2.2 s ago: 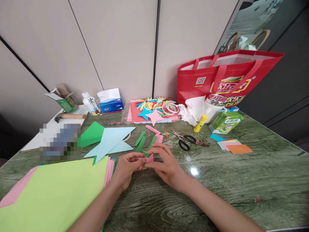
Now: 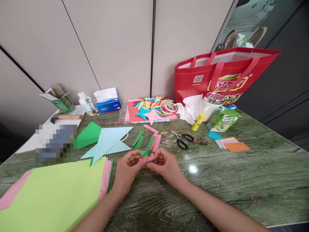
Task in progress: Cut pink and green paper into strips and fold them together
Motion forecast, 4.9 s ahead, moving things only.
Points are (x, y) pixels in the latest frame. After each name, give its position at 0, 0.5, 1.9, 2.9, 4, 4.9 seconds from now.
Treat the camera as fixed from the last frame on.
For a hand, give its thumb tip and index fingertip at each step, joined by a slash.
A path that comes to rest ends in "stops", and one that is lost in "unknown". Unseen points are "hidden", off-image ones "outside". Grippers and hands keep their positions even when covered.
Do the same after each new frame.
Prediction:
left hand: (147, 160)/(142, 154) (147, 160)/(144, 159) (145, 157)/(143, 160) (149, 163)/(145, 157) (149, 161)/(149, 157) (150, 163)/(151, 162)
right hand: (147, 165)/(155, 161) (147, 166)/(153, 160) (148, 167)/(146, 165) (149, 167)/(148, 167) (151, 161)/(148, 158) (150, 160)/(149, 160)

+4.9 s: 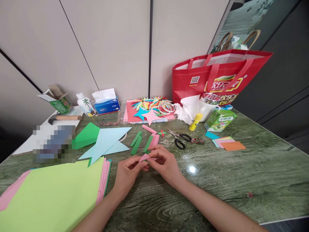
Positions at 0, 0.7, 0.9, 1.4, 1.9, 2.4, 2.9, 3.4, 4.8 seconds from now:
left hand: (148, 163)/(149, 162) (150, 166)/(151, 168) (148, 166)/(150, 162) (144, 162)/(143, 161) (140, 164)/(148, 163) (142, 165)/(149, 167) (141, 166)/(148, 169) (142, 164)/(148, 167) (147, 164)/(146, 162)

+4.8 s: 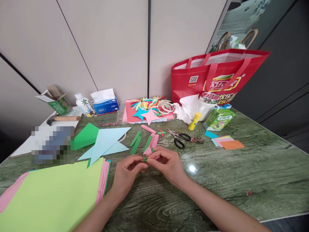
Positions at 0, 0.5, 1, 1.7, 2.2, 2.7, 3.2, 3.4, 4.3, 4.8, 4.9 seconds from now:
left hand: (146, 164)/(145, 162) (145, 163)/(146, 168) (146, 163)/(145, 169) (144, 159)/(144, 161) (144, 158)/(145, 161) (144, 159)/(145, 164) (145, 160)/(146, 163) (143, 158)/(145, 160) (144, 159)/(145, 162) stops
right hand: (149, 161)/(149, 162) (148, 162)/(151, 158) (148, 162)/(154, 156) (149, 157)/(148, 155) (147, 164)/(144, 154) (147, 163)/(144, 154) (147, 164)/(143, 155) (148, 159)/(146, 151) (149, 159)/(151, 158) (150, 158)/(150, 153) (150, 158)/(151, 155)

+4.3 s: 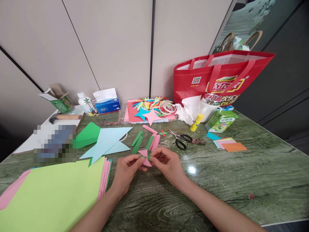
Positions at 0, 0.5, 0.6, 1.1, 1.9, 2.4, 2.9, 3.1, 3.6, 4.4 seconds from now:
right hand: (151, 159)/(153, 159) (151, 158)/(152, 153) (152, 159)/(152, 156) (151, 158)/(150, 157) (150, 158)/(150, 156) (151, 161)/(153, 162) (150, 163)/(151, 165) (150, 163)/(148, 163) (150, 162)/(149, 162) (148, 161)/(147, 159)

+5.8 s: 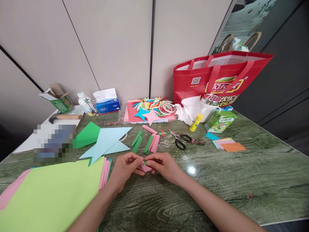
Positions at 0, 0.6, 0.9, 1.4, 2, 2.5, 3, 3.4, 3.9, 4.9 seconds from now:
pink and green folded paper star: (145, 165) (144, 162) (144, 163) (144, 161) (145, 164) (143, 164) (146, 162) (148, 162) (147, 162) (146, 158)
left hand: (146, 158)/(143, 163) (146, 160)/(146, 156) (148, 162)/(148, 159) (146, 160)/(145, 162) (147, 162)/(147, 161) (148, 162)/(145, 160) (149, 165)/(148, 158) (147, 166)/(148, 152) (146, 163)/(146, 162) (145, 159)/(144, 155)
right hand: (146, 162)/(143, 163) (146, 161)/(145, 161) (146, 162)/(146, 161) (148, 162)/(145, 159) (147, 165)/(148, 163) (148, 165)/(148, 165) (148, 160)/(148, 159) stops

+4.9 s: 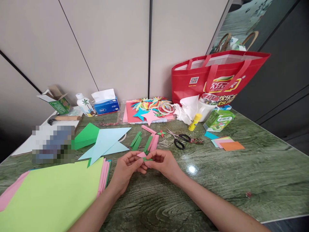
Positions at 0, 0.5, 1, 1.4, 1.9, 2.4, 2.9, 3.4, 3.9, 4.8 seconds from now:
pink and green folded paper star: (145, 159) (145, 159) (146, 159) (146, 160) (146, 160) (145, 160) (145, 160) (145, 162) (145, 164) (143, 167)
left hand: (144, 160)/(143, 156) (144, 159)/(143, 159) (144, 159)/(144, 159) (144, 160)/(145, 157) (144, 158)/(144, 158) (146, 160)/(144, 153) (144, 158)/(144, 154) (144, 157)/(144, 156) (144, 158)/(145, 160) (144, 161)/(145, 163)
right hand: (145, 164)/(148, 161) (145, 165)/(148, 161) (146, 163)/(145, 157) (145, 163)/(145, 154) (145, 164)/(144, 155) (145, 164)/(144, 159) (146, 162)/(142, 158) (146, 161)/(144, 159) (146, 163)/(145, 160) (146, 167)/(144, 166)

